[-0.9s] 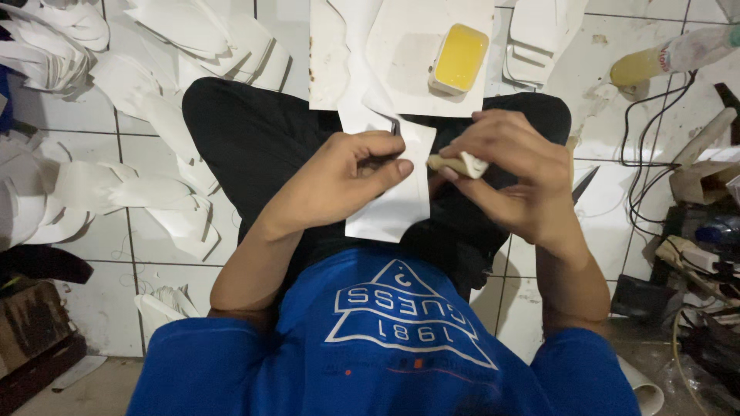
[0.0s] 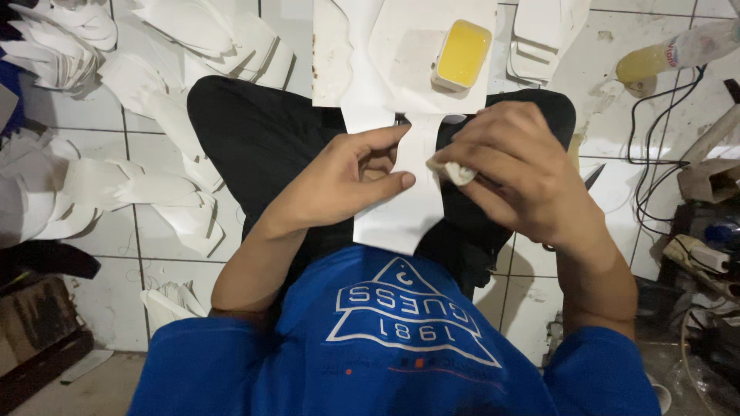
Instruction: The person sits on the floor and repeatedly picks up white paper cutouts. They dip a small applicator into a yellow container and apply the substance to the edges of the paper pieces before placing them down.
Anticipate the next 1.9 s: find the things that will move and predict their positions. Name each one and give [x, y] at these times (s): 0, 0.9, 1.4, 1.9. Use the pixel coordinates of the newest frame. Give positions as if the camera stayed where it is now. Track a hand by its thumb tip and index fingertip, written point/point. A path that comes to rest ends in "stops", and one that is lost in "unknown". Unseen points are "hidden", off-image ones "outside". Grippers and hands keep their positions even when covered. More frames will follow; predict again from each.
small beige glue applicator: [453, 171] [490, 171] [462, 180] [471, 154]
left hand: [415, 181]/[430, 147] [419, 181]/[417, 113] [417, 172]/[420, 113] [425, 179]/[431, 114]
right hand: [457, 169]/[441, 155] [465, 183]/[475, 163] [444, 191]/[445, 174] [459, 159]/[454, 145]

